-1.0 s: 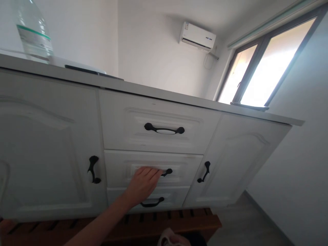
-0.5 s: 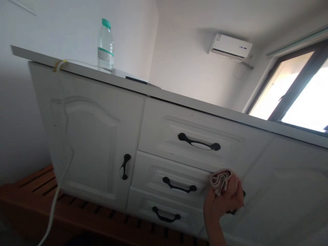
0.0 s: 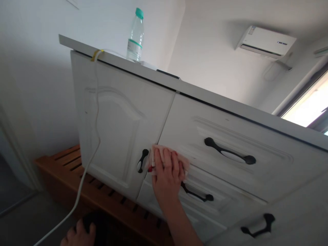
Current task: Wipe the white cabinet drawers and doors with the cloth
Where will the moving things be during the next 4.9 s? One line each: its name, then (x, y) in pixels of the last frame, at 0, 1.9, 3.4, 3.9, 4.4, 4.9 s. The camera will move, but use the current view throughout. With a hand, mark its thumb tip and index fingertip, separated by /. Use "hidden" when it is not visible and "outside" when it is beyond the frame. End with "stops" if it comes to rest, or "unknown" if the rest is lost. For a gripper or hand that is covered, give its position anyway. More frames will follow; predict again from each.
folded pink cloth: (168, 161) (212, 224) (224, 227) (170, 223) (157, 213) (184, 210)
right hand: (159, 167)/(158, 152) (211, 222)/(218, 208) (224, 232)/(214, 213) (178, 234)/(170, 213) (156, 214)/(152, 201) (174, 205)/(171, 198)

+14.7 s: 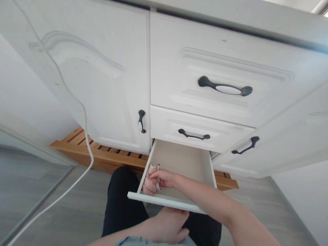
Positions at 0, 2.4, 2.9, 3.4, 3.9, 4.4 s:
folded pink cloth: hidden (221, 190) (224, 186) (212, 159) (170, 150) (158, 149)
white drawer with black handle: (173, 203) (181, 166) (182, 153) stops
left hand: (189, 235)/(191, 214) (185, 176)/(186, 176) (185, 160)/(187, 159) (134, 179)/(132, 170) (119, 175)/(117, 175) (119, 176)/(117, 177)

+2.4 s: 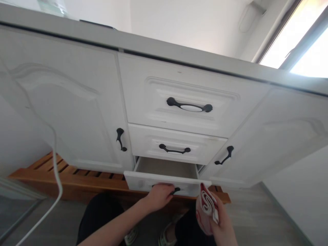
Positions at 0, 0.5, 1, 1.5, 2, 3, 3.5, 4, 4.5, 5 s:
folded pink cloth: (207, 208) (211, 203) (198, 173) (154, 168) (141, 168) (193, 193) (144, 164) (145, 174) (142, 172) (158, 181)
white drawer with black handle: (166, 185) (168, 169) stops
left hand: (170, 196)/(172, 196) (171, 177)/(174, 176) (113, 208)/(113, 196) (96, 205)/(93, 205) (95, 206)/(93, 208) (97, 206)/(95, 209) (95, 207)/(93, 208) stops
right hand: (208, 210)/(210, 195) (212, 205)/(216, 195) (189, 172)/(202, 167) (148, 172)/(149, 160) (139, 173)/(129, 166) (194, 192)/(189, 181) (141, 167)/(130, 160) (140, 179)/(133, 173) (138, 178)/(129, 172) (157, 185)/(150, 181)

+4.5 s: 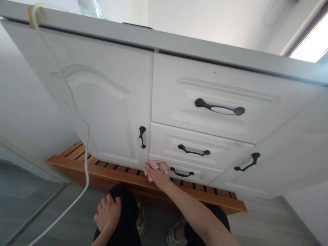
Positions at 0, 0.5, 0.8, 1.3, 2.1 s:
folded pink cloth: (156, 169) (171, 180) (196, 184) (198, 198) (184, 201)
left hand: (115, 196)/(112, 198) (114, 196)/(111, 199) (115, 195)/(111, 198) (118, 199)/(112, 194) (182, 219)/(177, 192)
right hand: (152, 174)/(144, 168) (170, 183)/(164, 179) (197, 189)/(185, 183) (202, 196)/(198, 186) (190, 209)/(182, 194)

